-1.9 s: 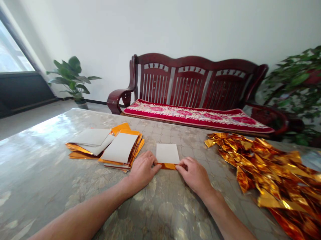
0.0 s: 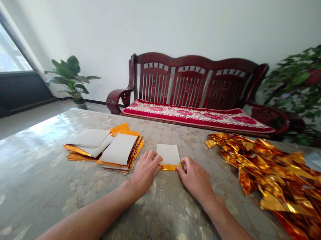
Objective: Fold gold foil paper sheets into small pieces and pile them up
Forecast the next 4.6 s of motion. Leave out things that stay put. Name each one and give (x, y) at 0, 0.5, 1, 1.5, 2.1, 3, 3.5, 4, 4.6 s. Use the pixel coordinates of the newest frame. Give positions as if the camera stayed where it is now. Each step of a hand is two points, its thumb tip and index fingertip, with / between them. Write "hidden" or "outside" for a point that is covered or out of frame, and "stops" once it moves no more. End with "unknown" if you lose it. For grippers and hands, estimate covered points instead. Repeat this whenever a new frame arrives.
left hand: (160, 165)/(161, 163) (166, 179)/(169, 173) (167, 178)/(167, 175) (159, 178)/(159, 176) (171, 189)/(170, 189) (169, 172)/(171, 173) (167, 173)/(166, 176) (163, 166)/(160, 172) (162, 165)/(157, 169)
right hand: (180, 167)/(182, 165) (181, 166)/(182, 166) (172, 176)/(166, 167) (181, 174)/(175, 166) (181, 166)/(182, 160) (180, 170)/(176, 172) (174, 171)/(175, 176) (179, 169)/(177, 171) (180, 169)/(179, 172)

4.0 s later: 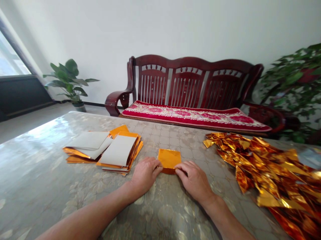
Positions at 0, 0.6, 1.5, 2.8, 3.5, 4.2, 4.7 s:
left hand: (162, 166)/(159, 172) (160, 165)/(156, 169) (161, 165)/(155, 168) (158, 180)/(164, 173) (164, 171)/(164, 171) (160, 171)/(161, 171) (158, 166)/(158, 169)
right hand: (177, 169)/(175, 170) (179, 168)/(178, 171) (179, 168)/(178, 169) (182, 165)/(181, 156) (177, 168)/(175, 164) (176, 167)/(175, 166) (177, 167)/(174, 164)

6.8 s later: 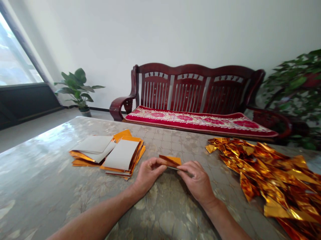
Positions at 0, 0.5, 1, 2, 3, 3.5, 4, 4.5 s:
gold foil paper sheet with white back: (170, 162) (173, 161) (171, 164) (170, 166) stops
left hand: (166, 167)/(166, 165) (164, 170)/(167, 166) (166, 171)/(165, 174) (161, 172)/(160, 178) (168, 175)/(166, 178) (167, 175)/(163, 180) (166, 176)/(161, 180) (162, 173)/(155, 178)
right hand: (179, 170)/(177, 169) (177, 172)/(175, 168) (176, 174)/(173, 174) (177, 174)/(176, 179) (177, 176)/(178, 180) (178, 176)/(178, 181) (178, 177)/(179, 181) (178, 177)/(179, 179)

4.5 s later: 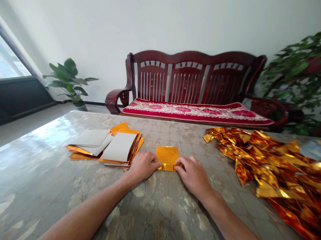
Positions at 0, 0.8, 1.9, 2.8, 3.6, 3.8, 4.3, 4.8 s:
gold foil paper sheet with white back: (167, 158) (167, 158) (168, 159) (161, 164) (164, 168) (167, 160) (170, 157) (171, 157)
left hand: (160, 163)/(154, 168) (160, 164)/(154, 166) (157, 179)/(164, 173) (168, 182)/(170, 184) (160, 157)/(162, 159) (158, 156)/(160, 156) (164, 163)/(168, 162) (166, 167)/(162, 170)
right hand: (176, 166)/(177, 167) (176, 166)/(176, 167) (181, 167)/(180, 173) (178, 162)/(178, 160) (172, 164)/(172, 159) (179, 160)/(176, 160) (180, 163)/(176, 164) (176, 166)/(174, 169)

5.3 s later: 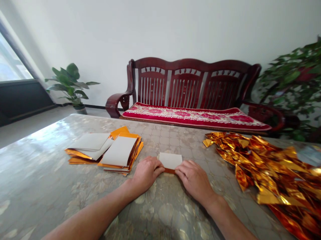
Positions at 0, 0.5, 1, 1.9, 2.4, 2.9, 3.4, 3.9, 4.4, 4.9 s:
left hand: (163, 168)/(162, 172) (163, 167)/(158, 169) (162, 165)/(156, 169) (165, 176)/(166, 176) (161, 181)/(166, 170) (157, 180)/(163, 168) (156, 165)/(162, 159) (161, 163)/(158, 164) (161, 164)/(166, 158) (159, 162)/(162, 163)
right hand: (177, 170)/(176, 174) (178, 168)/(178, 172) (177, 168)/(177, 170) (172, 174)/(170, 175) (180, 173)/(176, 177) (187, 172)/(185, 178) (171, 185)/(169, 191) (175, 174)/(173, 175) (172, 175)/(171, 174) (173, 176)/(172, 174)

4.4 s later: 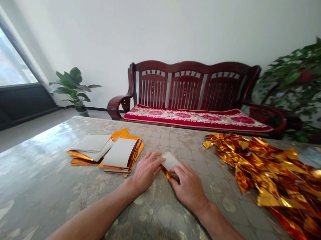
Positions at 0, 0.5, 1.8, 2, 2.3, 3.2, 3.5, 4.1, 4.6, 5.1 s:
gold foil paper sheet with white back: (170, 165) (169, 164) (170, 166) (169, 166) (172, 169) (172, 179) (172, 178) (170, 174) (170, 171) (171, 166)
left hand: (160, 165)/(165, 160) (159, 163)/(162, 164) (170, 190)/(168, 184) (172, 194)/(172, 184) (171, 186)/(169, 183) (167, 182)/(167, 179) (170, 189)/(168, 178) (165, 179)/(165, 174) (167, 183)/(166, 175) (164, 168)/(162, 171)
right hand: (172, 177)/(171, 175) (172, 177)/(171, 175) (173, 179)/(171, 181) (178, 178)/(169, 178) (179, 177)/(173, 179) (184, 176)/(176, 175) (179, 176)/(174, 174) (178, 175)/(176, 178) (176, 176)/(177, 177) (181, 167)/(181, 172)

